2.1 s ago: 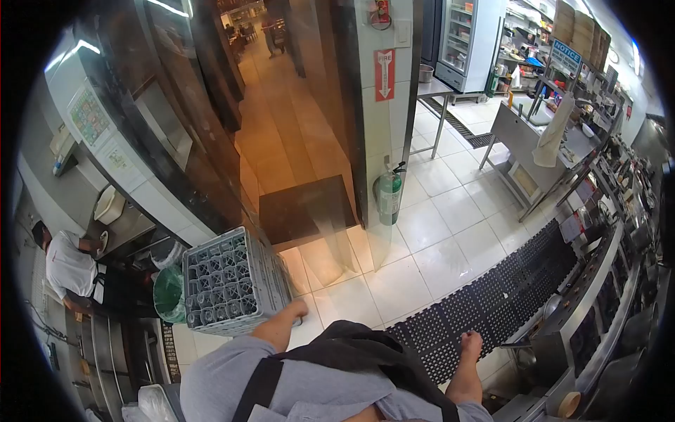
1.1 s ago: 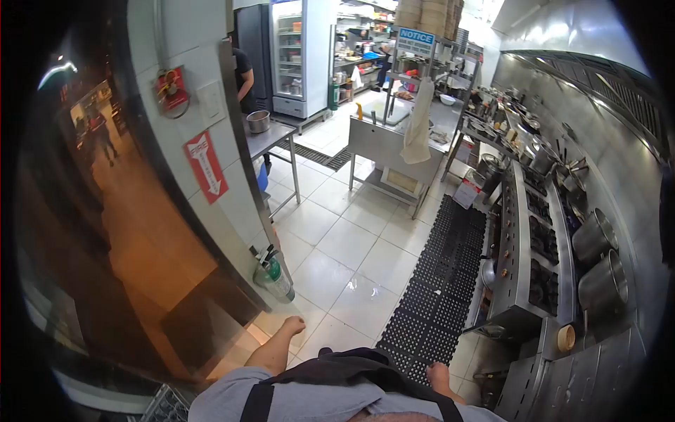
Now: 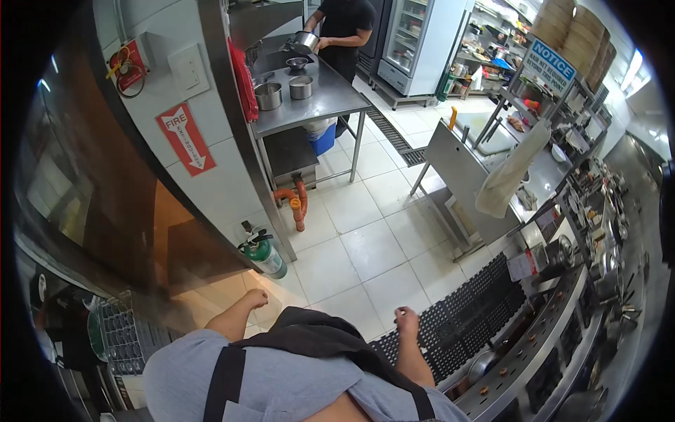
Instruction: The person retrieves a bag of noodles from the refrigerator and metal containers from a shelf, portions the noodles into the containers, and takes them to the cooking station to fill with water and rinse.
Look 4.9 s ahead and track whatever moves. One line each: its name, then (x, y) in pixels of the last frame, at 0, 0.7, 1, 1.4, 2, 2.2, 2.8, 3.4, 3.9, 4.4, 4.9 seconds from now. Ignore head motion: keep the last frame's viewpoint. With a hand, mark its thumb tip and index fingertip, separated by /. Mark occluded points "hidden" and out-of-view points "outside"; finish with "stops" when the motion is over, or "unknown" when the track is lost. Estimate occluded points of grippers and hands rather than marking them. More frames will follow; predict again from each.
left hand: (266, 300)/(266, 299) (304, 259)/(303, 260) (363, 185)/(362, 187) (333, 195)/(329, 198) (364, 169)/(362, 171) (377, 143)/(375, 145) (369, 109)/(367, 111) (377, 95)/(374, 98) (392, 84)/(391, 85) (429, 84)/(429, 86) (438, 81)/(436, 83)
right hand: (397, 308)/(398, 307) (440, 279)/(442, 282) (438, 230)/(439, 233) (436, 242)/(438, 245) (432, 155)/(431, 157) (419, 148)/(417, 152) (424, 110)/(424, 113) (437, 93)/(437, 94) (449, 94)/(449, 97) (462, 109)/(462, 111) (481, 98)/(481, 100)

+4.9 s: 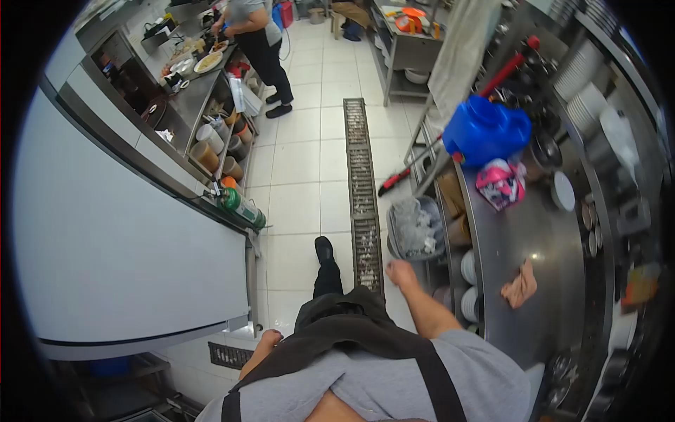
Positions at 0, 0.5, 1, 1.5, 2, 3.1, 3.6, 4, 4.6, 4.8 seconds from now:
left hand: (283, 335)/(282, 333) (272, 226)/(270, 229) (293, 174)/(292, 176) (303, 132)/(302, 134) (310, 83)/(310, 85) (406, 55)/(408, 58) (433, 64)/(434, 67) (429, 67)/(429, 69) (430, 63)/(431, 66) (422, 67)/(423, 69)
right hand: (387, 266)/(388, 264) (413, 214)/(418, 215) (395, 172)/(398, 175) (381, 52)/(382, 53) (422, 84)/(424, 88) (455, 75)/(454, 77) (443, 75)/(442, 78) (467, 3)/(466, 6) (469, 9)/(471, 9) (432, 66)/(432, 70)

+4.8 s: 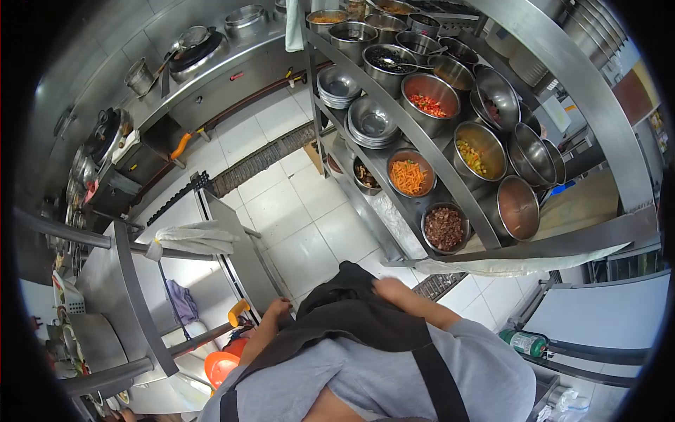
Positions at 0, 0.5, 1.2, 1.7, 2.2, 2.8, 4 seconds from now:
small steel bowl: (496, 97) (496, 97) (496, 97) (496, 97) (496, 97) (496, 97) (377, 238)
left hand: (291, 303)/(288, 301) (284, 290)/(282, 288) (288, 286)/(289, 287) (299, 292)/(298, 289) (296, 288)/(295, 285) (334, 185)/(337, 178) (379, 275)/(367, 262)
right hand: (374, 288)/(377, 286) (396, 278)/(398, 279) (390, 267)/(392, 267) (401, 279)/(403, 280) (383, 275)/(385, 273) (401, 308)/(401, 307) (492, 311)/(491, 311)

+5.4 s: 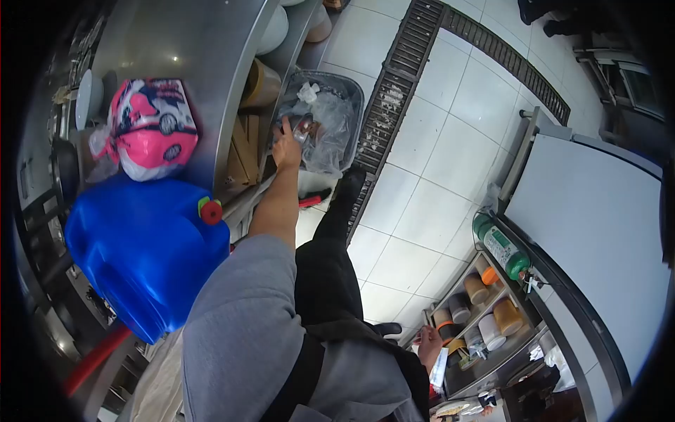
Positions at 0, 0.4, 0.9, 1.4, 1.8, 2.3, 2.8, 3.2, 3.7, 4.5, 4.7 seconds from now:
small steel bowl: (298, 133) (292, 130) (290, 121) (304, 107) (414, 4) hidden hidden hidden hidden hidden hidden
left hand: (293, 138)/(285, 114) (289, 139)/(284, 116) (291, 130)/(290, 107) (291, 119)/(263, 104) (401, 11)/(380, 15) unknown
right hand: (425, 325)/(422, 324) (431, 313)/(429, 312) (466, 287)/(464, 286) (566, 193)/(563, 192) (582, 112)/(578, 113) (592, 98)/(590, 102) unknown

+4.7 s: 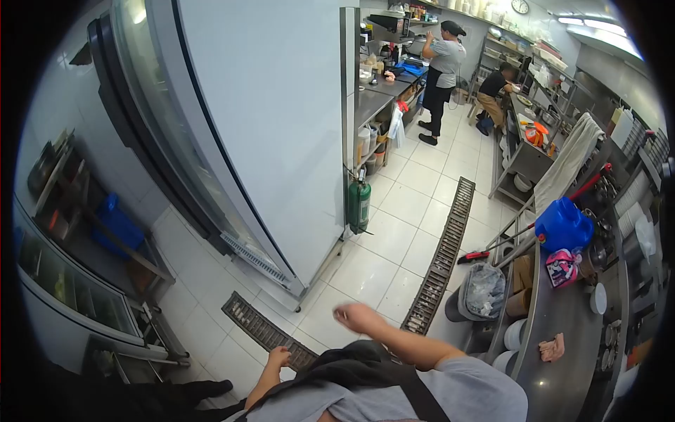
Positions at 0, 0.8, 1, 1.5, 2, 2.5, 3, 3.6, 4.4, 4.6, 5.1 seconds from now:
glass refrigerator door: (72, 287) (72, 287) (72, 287) (72, 287) (72, 287) (72, 287) (51, 284) (67, 311) (84, 374) (91, 380) (101, 388)
left hand: (289, 353)/(286, 347) (218, 371)/(220, 373) (209, 349)/(210, 347) (167, 346)/(170, 348) (92, 292)/(93, 294) (42, 226)/(41, 230) (41, 226)/(40, 231) (59, 190)/(54, 199) (61, 196)/(60, 201) (61, 196)/(62, 201) (62, 201)/(65, 204)
right hand: (338, 317)/(339, 313) (280, 312)/(284, 313) (249, 300)/(252, 301) (208, 249)/(210, 250) (168, 243)/(171, 243) (146, 228)/(149, 228) (147, 210)/(148, 209) (118, 244)/(120, 246) unknown

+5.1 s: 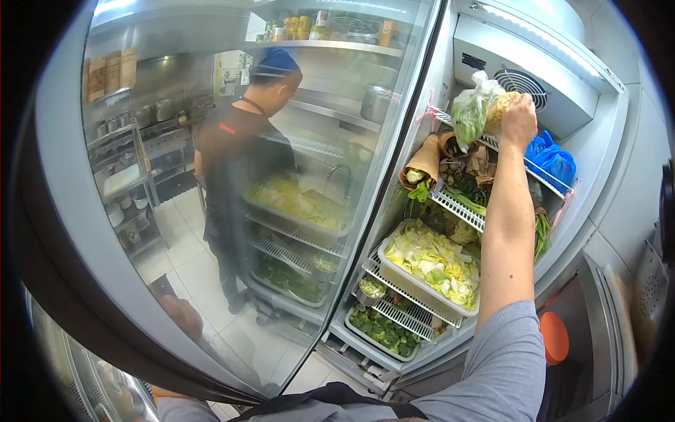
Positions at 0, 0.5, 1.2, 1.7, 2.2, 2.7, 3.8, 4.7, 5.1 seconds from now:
glass refrigerator door: (237, 200) (205, 226) (192, 315) (192, 315) (192, 315) (192, 315) (192, 315) (192, 315) (411, 260)
clear bag of yellow noodles: (502, 110) (486, 118) (375, 401) outside outside outside hidden hidden hidden
clear bag of green vegetables: (470, 113) (378, 319) (327, 392) (327, 392) (326, 390) (323, 396) (480, 213) (488, 213) hidden
left hand: (145, 314)/(158, 330) (181, 302)/(176, 306) (294, 410)/(287, 411) (329, 379)/(327, 378) (330, 386)/(330, 385) (319, 398)/(317, 398) (476, 197)/(470, 182) (507, 201)/(509, 188) (376, 413)/(370, 413)
right hand: (516, 95)/(519, 98) (522, 95)/(531, 90) (380, 393)/(384, 399) outside outside outside outside outside outside

